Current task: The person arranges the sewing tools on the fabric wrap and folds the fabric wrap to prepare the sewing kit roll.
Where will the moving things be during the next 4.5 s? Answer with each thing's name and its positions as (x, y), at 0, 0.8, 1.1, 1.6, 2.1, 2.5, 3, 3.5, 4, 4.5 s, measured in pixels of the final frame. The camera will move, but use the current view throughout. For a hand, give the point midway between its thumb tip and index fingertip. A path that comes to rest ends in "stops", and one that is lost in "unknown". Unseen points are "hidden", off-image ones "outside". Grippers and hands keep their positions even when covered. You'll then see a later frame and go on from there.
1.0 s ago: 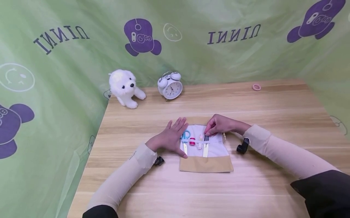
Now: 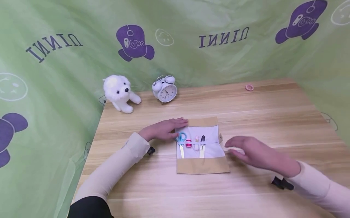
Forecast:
tan fabric tool wrap with white lining: (201, 148) (203, 145) (209, 144) (211, 139) (211, 140) (210, 139) (210, 135) (210, 135) (210, 133) (207, 133)
white thread snips with black cap: (202, 147) (207, 144) (212, 140) (212, 133) (212, 133) (212, 133) (212, 133) (212, 133) hidden hidden
left hand: (183, 130) (177, 135) (178, 150) (185, 162) (191, 162) (189, 159) (187, 151) (188, 139) stops
right hand: (228, 149) (231, 154) (233, 136) (226, 119) (236, 143) (236, 156) (238, 149) (236, 142) (234, 138) (233, 138)

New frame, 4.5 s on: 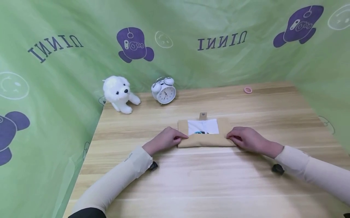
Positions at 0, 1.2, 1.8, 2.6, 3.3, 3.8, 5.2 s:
tan fabric tool wrap with white lining: (205, 134) (205, 132) (205, 128) (204, 127) (205, 126) (206, 127) (208, 126)
left hand: (185, 139) (186, 141) (183, 131) (187, 123) (185, 122) (186, 121) (200, 127)
right hand: (230, 140) (230, 137) (229, 128) (224, 124) (226, 122) (226, 123) (204, 116)

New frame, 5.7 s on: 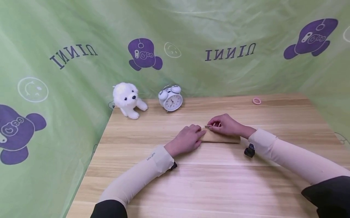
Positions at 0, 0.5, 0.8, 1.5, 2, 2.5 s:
right hand: (209, 128) (210, 133) (209, 133) (210, 136) (214, 131) unknown

